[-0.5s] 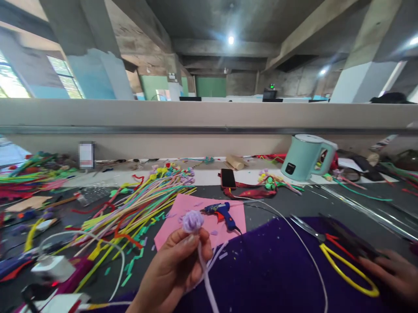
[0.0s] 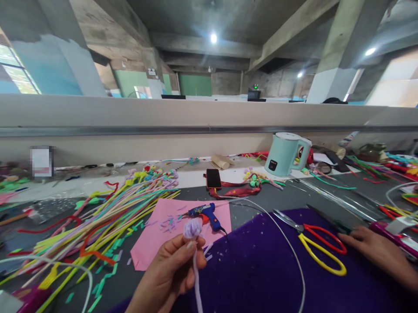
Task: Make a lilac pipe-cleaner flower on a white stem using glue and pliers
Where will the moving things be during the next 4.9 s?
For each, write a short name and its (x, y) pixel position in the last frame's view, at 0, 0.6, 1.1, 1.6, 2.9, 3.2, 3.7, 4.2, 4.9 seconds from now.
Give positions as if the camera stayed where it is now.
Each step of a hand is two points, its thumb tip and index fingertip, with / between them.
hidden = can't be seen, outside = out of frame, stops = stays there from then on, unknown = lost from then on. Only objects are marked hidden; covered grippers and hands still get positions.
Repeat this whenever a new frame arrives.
lilac pipe-cleaner flower with stem: (193, 230) (196, 233) (181, 239) (184, 232) (189, 244) (182, 245) (163, 242) stops
left hand: (198, 244)/(201, 244) (202, 242)/(205, 243) (185, 243)/(192, 246) (189, 239)/(198, 239) (190, 251)/(194, 259) (181, 253)/(187, 259) (163, 252)/(170, 256) (159, 254)/(168, 257) (157, 251)/(168, 254)

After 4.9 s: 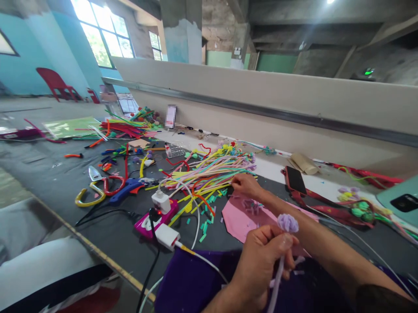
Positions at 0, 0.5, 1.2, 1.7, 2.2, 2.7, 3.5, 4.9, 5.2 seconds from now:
lilac pipe-cleaner flower with stem: (287, 226) (283, 220) (300, 219) (289, 212) (288, 211) (287, 214) (285, 215) (283, 216) (281, 216)
left hand: (289, 234)/(294, 243) (288, 229)/(289, 237) (304, 230)/(304, 236) (301, 227)/(291, 224) (300, 229)/(291, 221) (301, 231)/(299, 235) (299, 230)/(297, 237) (297, 231)/(295, 237) (297, 231)/(294, 235)
right hand: (232, 186)/(233, 186) (286, 210)/(282, 208) (323, 223)/(314, 223) (319, 219)/(312, 215) (310, 223)/(308, 219) (313, 228)/(305, 225) (315, 220)/(302, 228) (306, 229)/(308, 239) (307, 228)/(308, 239)

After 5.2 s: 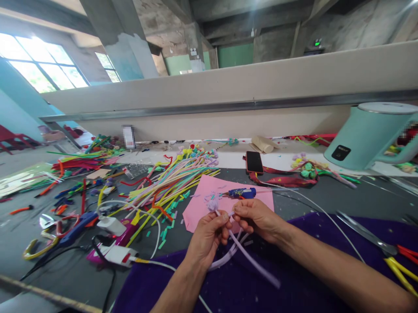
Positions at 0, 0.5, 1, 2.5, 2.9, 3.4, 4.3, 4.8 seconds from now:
lilac pipe-cleaner flower with stem: (214, 206) (214, 206) (212, 205) (214, 206) (214, 207) (214, 208) (218, 215) (207, 202)
left hand: (228, 214)/(228, 219) (229, 214)/(228, 221) (225, 212)/(224, 220) (229, 216)/(228, 227) (230, 216)/(229, 227) (231, 220)/(230, 229) (236, 227)/(239, 230) (215, 212)/(222, 208)
right hand: (234, 209)/(238, 218) (234, 208)/(238, 219) (249, 185)/(248, 194) (250, 195)/(248, 205) (253, 201)/(248, 207) (252, 204)/(251, 212) (239, 217)/(244, 222) (238, 212)/(241, 215)

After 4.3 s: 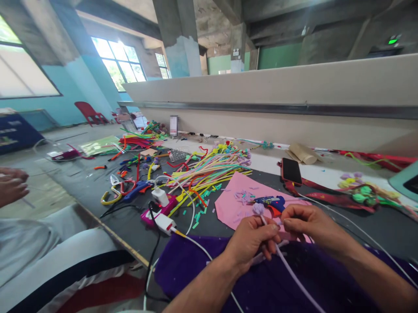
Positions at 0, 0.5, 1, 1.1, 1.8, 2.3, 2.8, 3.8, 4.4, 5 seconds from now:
lilac pipe-cleaner flower with stem: (259, 211) (251, 195) (254, 196) (254, 195) (255, 195) (247, 192) (240, 188) (241, 192) stops
blue hot glue gun: (271, 203) (271, 203) (271, 203) (271, 203) (271, 203) (275, 193) (342, 172) (287, 203) (280, 211) (277, 213)
left hand: (279, 229)/(281, 233) (260, 208)/(265, 206) (260, 207)/(255, 212) (260, 207)/(255, 212) (261, 208)/(257, 214) (254, 204)/(248, 209) (248, 202)/(242, 205) (242, 199)/(246, 201) (247, 202)/(250, 205) (248, 203)/(252, 208)
right hand: (282, 220)/(286, 226) (277, 215)/(278, 219) (272, 227)/(268, 228) (271, 229)/(267, 230) (288, 212)/(295, 219) (288, 205)/(289, 210) (347, 195)/(332, 189) (294, 224)/(277, 219) (289, 231)/(274, 233) (287, 231)/(277, 237)

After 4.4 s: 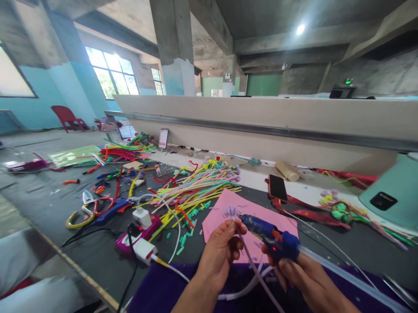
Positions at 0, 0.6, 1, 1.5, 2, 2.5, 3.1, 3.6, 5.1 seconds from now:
blue hot glue gun: (269, 234) (266, 236) (266, 237) (269, 236) (265, 239) (266, 238) (266, 238) (267, 237) (274, 220)
right hand: (278, 256)/(264, 258) (276, 256)/(267, 263) (274, 257)/(272, 270) (276, 256)/(272, 267) (274, 262)/(283, 281) (274, 259)/(283, 282) (274, 260)/(282, 281) (273, 256)/(275, 275) (282, 236)/(266, 240)

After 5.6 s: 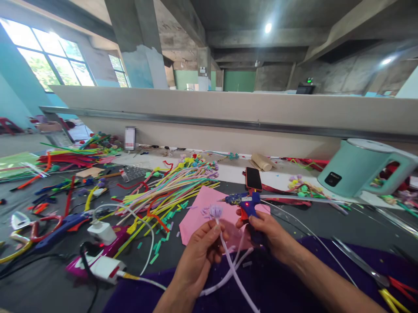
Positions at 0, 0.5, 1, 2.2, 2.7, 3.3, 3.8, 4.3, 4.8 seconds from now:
lilac pipe-cleaner flower with stem: (216, 213) (216, 214) (218, 214) (226, 220) (237, 230) (240, 235) (240, 238) stops
blue hot glue gun: (246, 203) (249, 205) (254, 205) (247, 210) stops
left hand: (222, 226)/(223, 230) (222, 228)/(223, 231) (223, 227)/(225, 230) (226, 232)/(229, 236) (233, 240)/(239, 247) (236, 245)/(242, 252) (238, 246)/(243, 254) stops
right hand: (251, 218)/(241, 217) (258, 232)/(250, 214) (263, 220)/(256, 204) (247, 227)/(247, 230) (252, 230)/(244, 230) (247, 239)/(247, 241) (248, 240)/(244, 246) (249, 237)/(243, 243) (250, 237)/(243, 244)

